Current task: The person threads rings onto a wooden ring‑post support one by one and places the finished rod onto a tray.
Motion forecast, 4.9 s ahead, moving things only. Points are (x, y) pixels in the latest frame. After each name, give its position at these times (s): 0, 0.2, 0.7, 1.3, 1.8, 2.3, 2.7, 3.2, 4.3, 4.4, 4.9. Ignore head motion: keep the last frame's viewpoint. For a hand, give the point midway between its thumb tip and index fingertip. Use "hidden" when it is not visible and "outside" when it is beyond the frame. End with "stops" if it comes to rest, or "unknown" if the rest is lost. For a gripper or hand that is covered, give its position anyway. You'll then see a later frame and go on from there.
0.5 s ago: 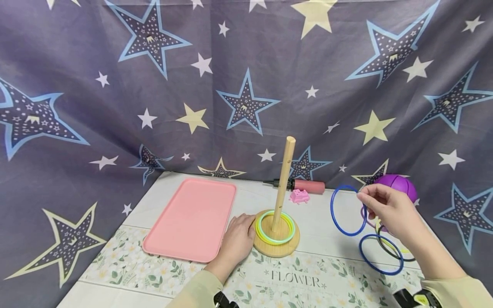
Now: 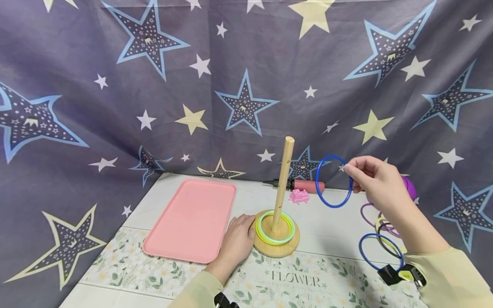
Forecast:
blue plastic ring: (334, 181) (327, 173) (310, 157) (294, 151) (289, 156) (288, 164) (287, 174) (287, 188) (283, 212) (283, 213) (280, 220)
right hand: (341, 169) (335, 161) (319, 147) (305, 142) (302, 150) (300, 159) (299, 169) (297, 182) (293, 206) (292, 207) (290, 214)

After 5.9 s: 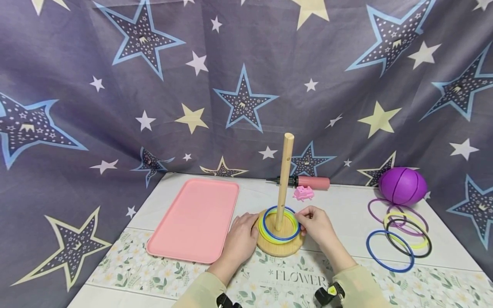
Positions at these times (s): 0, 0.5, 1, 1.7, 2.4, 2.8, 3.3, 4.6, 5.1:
right hand: (291, 215) (291, 216) (289, 216) (292, 214) (319, 212) (338, 214) (360, 219) (397, 232) (396, 236)

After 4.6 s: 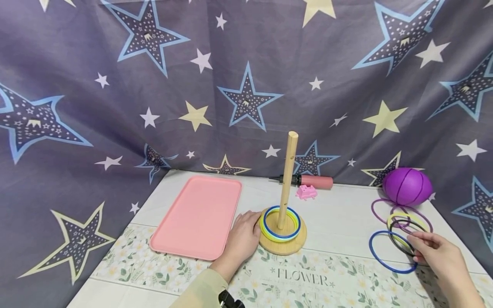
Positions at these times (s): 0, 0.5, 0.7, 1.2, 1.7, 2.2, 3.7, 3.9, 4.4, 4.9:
blue plastic ring: (393, 252) (393, 252) (393, 252) (394, 252) (394, 252) (394, 252) (384, 226) (382, 221) (371, 204) (361, 187)
right hand: (400, 233) (400, 237) (400, 239) (400, 242) (400, 243) (399, 242) (392, 219) (390, 213) (382, 195) (373, 179)

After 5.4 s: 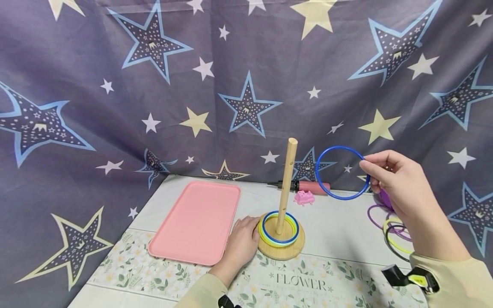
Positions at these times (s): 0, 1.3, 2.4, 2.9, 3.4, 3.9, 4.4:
blue plastic ring: (343, 173) (300, 153) (291, 173) (290, 184) (288, 196) (286, 206) (284, 211)
right hand: (354, 165) (312, 145) (301, 167) (300, 179) (297, 191) (295, 199) (292, 204)

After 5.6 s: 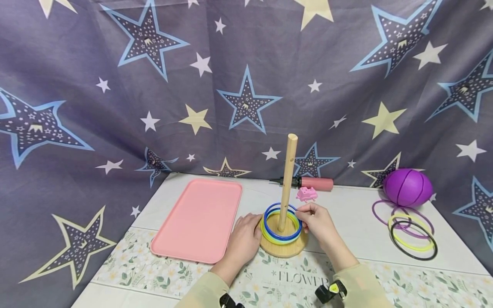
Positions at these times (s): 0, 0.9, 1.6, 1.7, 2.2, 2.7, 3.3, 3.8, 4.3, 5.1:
right hand: (291, 212) (292, 215) (290, 214) (290, 214) (291, 214) (295, 211) (320, 208) (343, 208) (367, 210) (399, 216)

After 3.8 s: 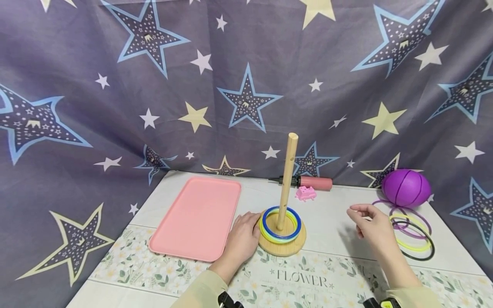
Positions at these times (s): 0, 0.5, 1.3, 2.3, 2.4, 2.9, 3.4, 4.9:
right hand: (342, 208) (366, 209) (397, 216) (423, 232) (421, 234) (423, 239) (424, 240) (422, 236)

